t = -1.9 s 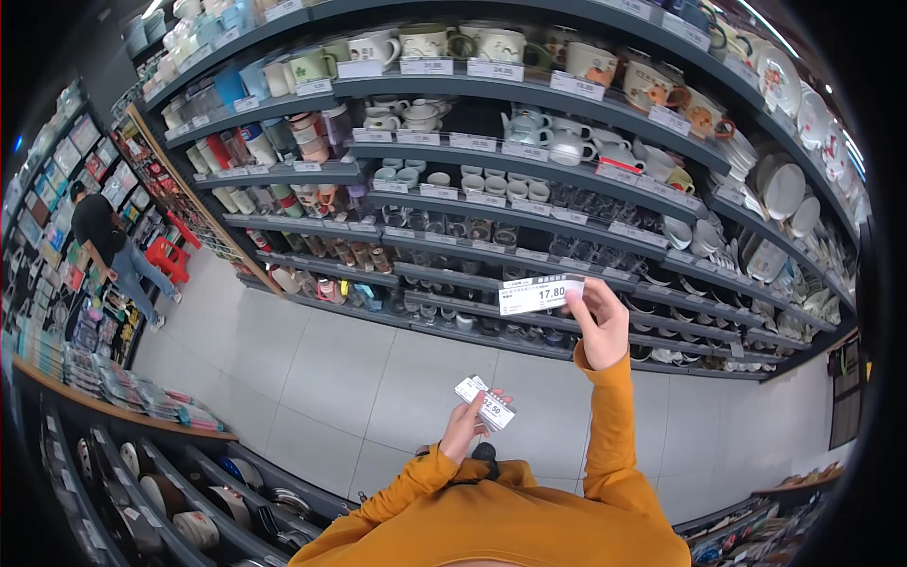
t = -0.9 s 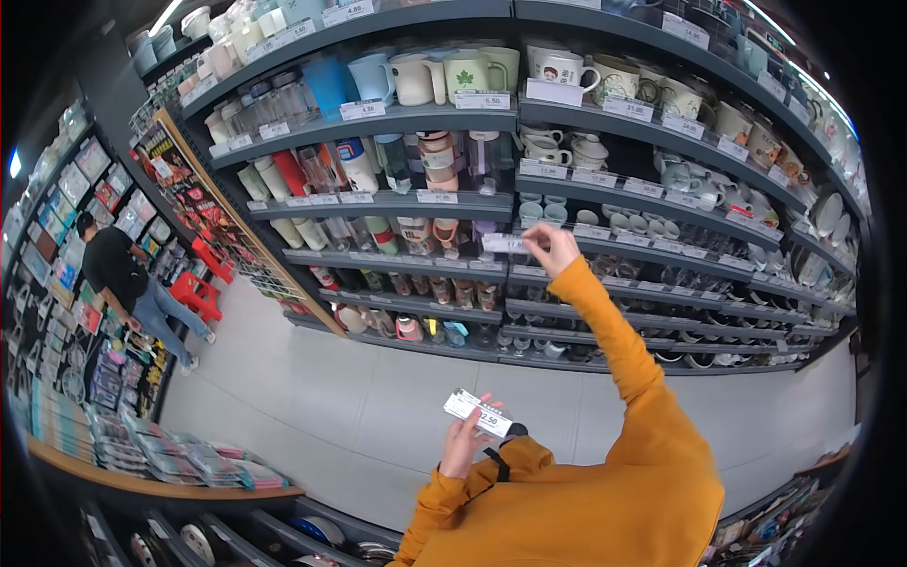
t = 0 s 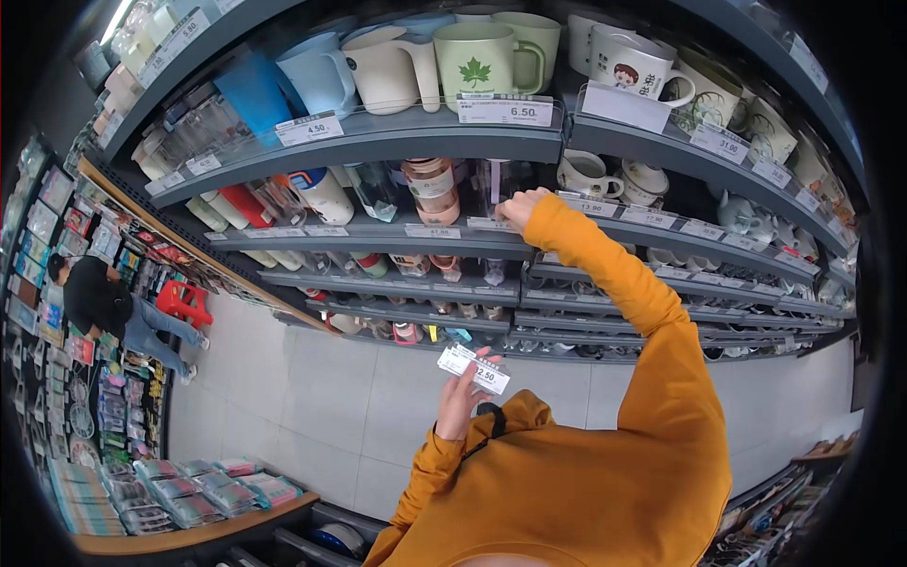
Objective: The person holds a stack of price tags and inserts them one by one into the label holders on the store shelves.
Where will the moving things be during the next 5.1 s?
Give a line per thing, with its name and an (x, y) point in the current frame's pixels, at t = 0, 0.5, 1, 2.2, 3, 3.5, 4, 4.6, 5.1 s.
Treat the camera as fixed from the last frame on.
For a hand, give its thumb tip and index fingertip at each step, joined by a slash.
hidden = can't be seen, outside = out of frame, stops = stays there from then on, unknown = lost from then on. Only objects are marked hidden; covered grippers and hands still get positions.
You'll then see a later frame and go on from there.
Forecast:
stack of white price tags: (473, 370) (462, 337) (450, 341) (478, 525) (480, 515) (336, 439) (301, 412) (299, 394) (354, 440)
32.50 price tag: (473, 370) (464, 338) (466, 339) (509, 517) (524, 499) (374, 259) (374, 214) (377, 230) (377, 230)
7.50 price tag: hidden hidden hidden (481, 529) (484, 517) (340, 441) (304, 414) (301, 393) (359, 441)
left hand: (472, 364)/(486, 351) (461, 333)/(471, 319) (467, 340)/(467, 320) (484, 533)/(497, 520) (488, 520)/(498, 506) (339, 443)/(354, 429) (304, 416)/(317, 405) (303, 395)/(315, 395) (365, 445)/(374, 442)
right hand: (511, 221)/(505, 217) (501, 223)/(494, 210) (501, 350)/(520, 350) (529, 544)/(537, 527) (540, 517)/(544, 501) (391, 277)/(397, 270) (387, 214)/(389, 209) (334, 289)/(346, 285) (385, 463)/(397, 461)

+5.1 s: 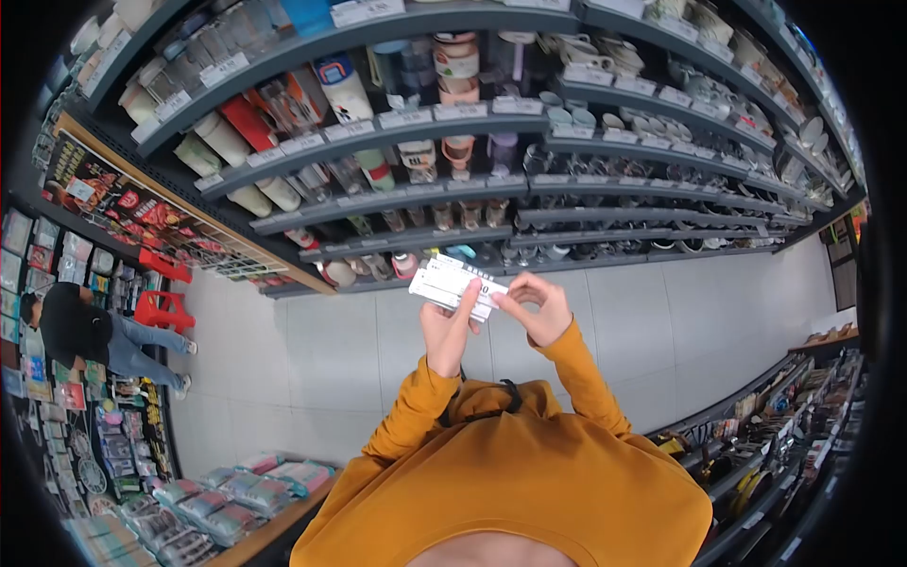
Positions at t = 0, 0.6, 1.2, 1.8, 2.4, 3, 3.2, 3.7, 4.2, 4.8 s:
stack of white price tags: (455, 288) (593, 357) (551, 393) (576, 377) (612, 330) (594, 213) (585, 205) stops
7.50 price tag: (461, 288) (614, 315) (601, 316) (620, 308) (675, 174) outside outside outside outside outside
3.50 price tag: hidden (594, 357) (551, 393) (577, 377) (613, 330) (595, 214) (585, 205) stops
left hand: (473, 284)/(477, 284) (597, 356)/(601, 337) (555, 389)/(556, 369) (571, 372)/(584, 356) (612, 321)/(620, 316) (590, 202)/(601, 201) (582, 196)/(590, 192) (579, 196)/(587, 192) (579, 201)/(587, 198) (580, 202)/(587, 200)
right hand: (497, 300)/(506, 299) (654, 329)/(650, 324) (644, 322)/(635, 308) (657, 310)/(646, 304) (710, 191)/(708, 183) outside outside outside outside outside

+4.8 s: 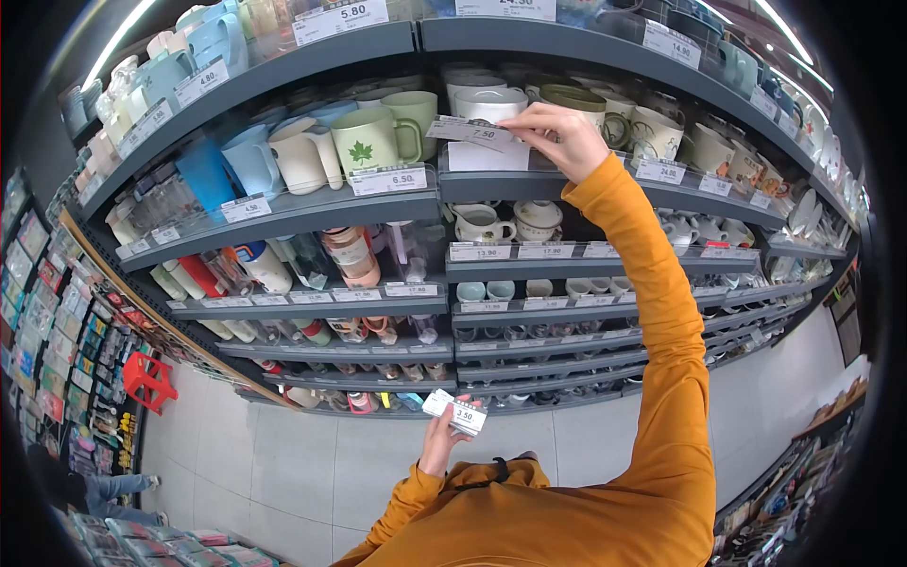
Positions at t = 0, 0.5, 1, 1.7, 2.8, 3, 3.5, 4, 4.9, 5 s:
stack of white price tags: (453, 412) (457, 410) (461, 411) (495, 442) (601, 552) (592, 559) outside (582, 563) (663, 481) (663, 463)
7.50 price tag: (471, 133) (488, 136) (490, 155) stops
3.50 price tag: (455, 412) (459, 410) (463, 411) (497, 443) (662, 510) (701, 500) (731, 496) (706, 501) (695, 437) (713, 401)
38.50 price tag: hidden hidden hidden hidden (604, 551) (596, 559) outside (584, 564) (664, 484) (664, 464)
left hand: (448, 405)/(466, 397) (452, 402)/(471, 396) (457, 403)/(476, 398) (499, 439)/(507, 427) (610, 551)/(612, 539) (603, 558)/(603, 544) outside/(574, 552) (592, 561)/(592, 547) (670, 480)/(669, 473) (669, 461)/(670, 454)
right hand: (522, 134)/(503, 123) (536, 134)/(518, 121) (538, 146)/(517, 136) (540, 360)/(545, 354) (674, 510)/(669, 519) (713, 493)/(711, 485) (741, 483)/(736, 473) (719, 488)/(714, 482) (701, 449)/(700, 444) (717, 417)/(714, 413)

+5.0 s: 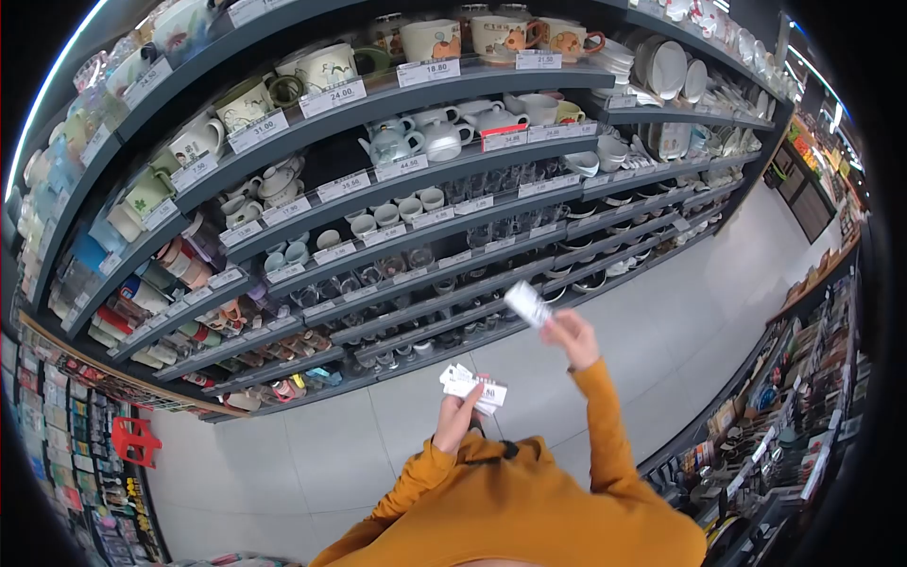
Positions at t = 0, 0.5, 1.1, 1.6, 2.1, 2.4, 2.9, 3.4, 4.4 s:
stack of white price tags: (473, 388) (453, 308) (528, 308) (545, 303) (553, 300) (555, 295) (553, 302) (560, 304) (569, 309)
3.50 price tag: (530, 306) (508, 191) (486, 198) (488, 200) (490, 202) (494, 202) (496, 206) (480, 208) (480, 208)
38.50 price tag: (476, 390) (456, 309) (530, 309) (548, 304) (555, 299) (558, 296) (556, 302) (562, 303) (573, 305)
left hand: (479, 386)/(487, 378) (458, 301)/(464, 296) (531, 301)/(531, 297) (549, 297)/(547, 293) (558, 293)/(555, 288) (561, 289)/(556, 285) (558, 295)/(554, 290) (564, 298)/(559, 292) (575, 301)/(574, 303)
right hand: (549, 324)/(548, 319) (526, 185)/(527, 182) (519, 180)/(513, 180) (524, 181)/(519, 183) (527, 180)/(519, 180) (532, 180)/(525, 181) (530, 184)/(522, 186) (557, 181)/(552, 175) (591, 301)/(590, 301)

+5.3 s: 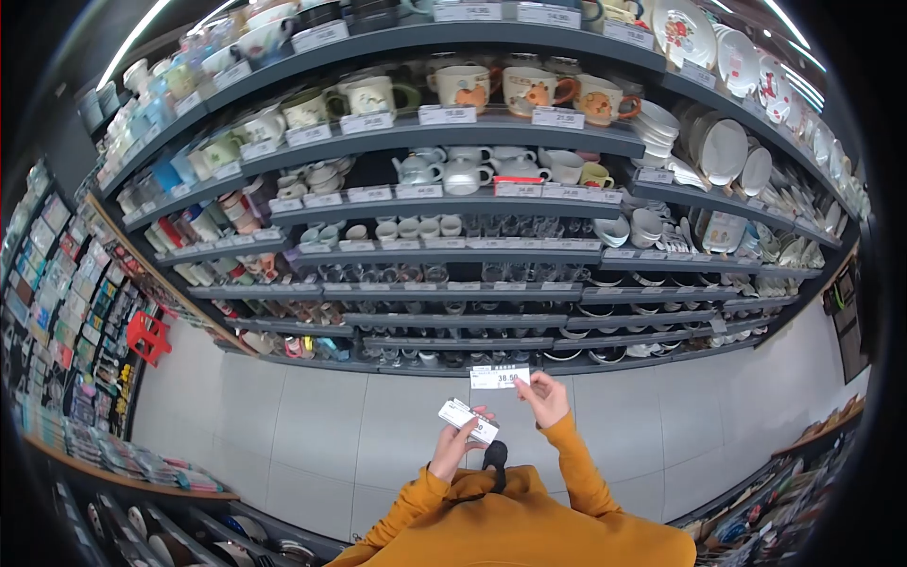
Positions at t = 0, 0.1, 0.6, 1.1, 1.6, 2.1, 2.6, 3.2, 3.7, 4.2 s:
stack of white price tags: (468, 422) (450, 434) (419, 472) (447, 475) (476, 474) (494, 467) (480, 453) (446, 358) (427, 343) (427, 336)
38.50 price tag: (500, 376) (491, 374) (492, 321) (505, 320) (556, 316) (562, 325) (516, 303) (476, 167) (471, 170) (465, 181)
3.80 price tag: (468, 422) (450, 434) (419, 472) (447, 475) (476, 474) (494, 467) (480, 453) (446, 358) (427, 343) (427, 336)
left hand: (474, 419)/(484, 410) (455, 433)/(465, 422) (419, 470)/(435, 459) (447, 472)/(463, 462) (478, 469)/(494, 462) (496, 460)/(513, 459) (482, 447)/(498, 443) (446, 351)/(466, 352) (426, 335)/(445, 337) (427, 329)/(445, 331)
right hand: (517, 385)/(522, 392) (509, 385)/(516, 391) (518, 348)/(513, 349) (542, 342)/(535, 345) (595, 337)/(589, 341) (600, 337)/(599, 302) (543, 309)/(545, 301) (493, 172)/(496, 169) (488, 170)/(489, 170) (483, 176)/(478, 173)

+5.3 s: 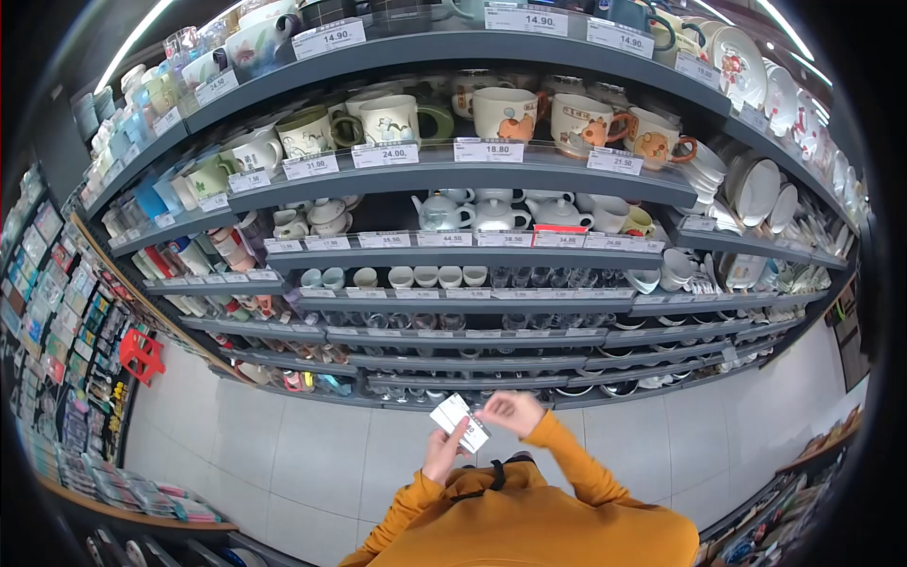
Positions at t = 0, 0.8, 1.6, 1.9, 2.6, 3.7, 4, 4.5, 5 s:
stack of white price tags: (459, 424) (524, 504) (455, 542) (446, 551) (452, 550) (585, 531) (624, 502) (653, 422) (688, 412)
3.80 price tag: (459, 424) (534, 501) (509, 501) (536, 494) (547, 512) (685, 480) (702, 450) (726, 350) (759, 230)
left hand: (464, 422)/(474, 421) (538, 503)/(537, 500) (465, 535)/(474, 522) (449, 546)/(464, 536) (455, 546)/(471, 536) (595, 526)/(601, 523) (634, 498)/(637, 496) (663, 417)/(664, 419) (694, 409)/(692, 403)
right hand: (481, 417)/(488, 416) (554, 506)/(554, 505) (537, 506)/(541, 507) (579, 500)/(582, 504) (597, 523)/(605, 520) (703, 487)/(700, 488) (720, 455)/(718, 455) (742, 356)/(739, 348) (770, 244)/(768, 230)

